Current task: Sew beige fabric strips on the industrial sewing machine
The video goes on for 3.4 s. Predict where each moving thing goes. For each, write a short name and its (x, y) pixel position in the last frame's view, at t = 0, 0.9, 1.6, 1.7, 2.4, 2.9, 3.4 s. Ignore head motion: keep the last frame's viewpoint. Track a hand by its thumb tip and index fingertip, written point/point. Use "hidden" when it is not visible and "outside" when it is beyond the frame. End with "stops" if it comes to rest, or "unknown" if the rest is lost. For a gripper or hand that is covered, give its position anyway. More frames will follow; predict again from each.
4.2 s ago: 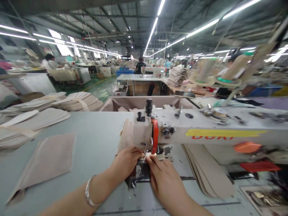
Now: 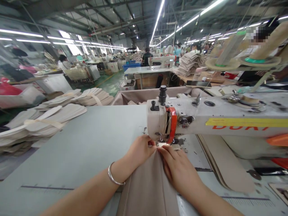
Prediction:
beige zippered fabric pocket panel: (145, 186) (146, 182) (148, 184) (144, 170) (143, 158) (142, 146) (141, 131)
rounded beige fabric strip: (170, 193) (170, 190) (169, 193) (169, 192) (167, 184) (161, 166) (156, 151)
left hand: (156, 147)/(157, 148) (154, 146)/(156, 146) (155, 171)/(163, 163) (159, 195)/(166, 184) (156, 195)/(167, 189) (152, 171)/(162, 170) (153, 149)/(159, 151)

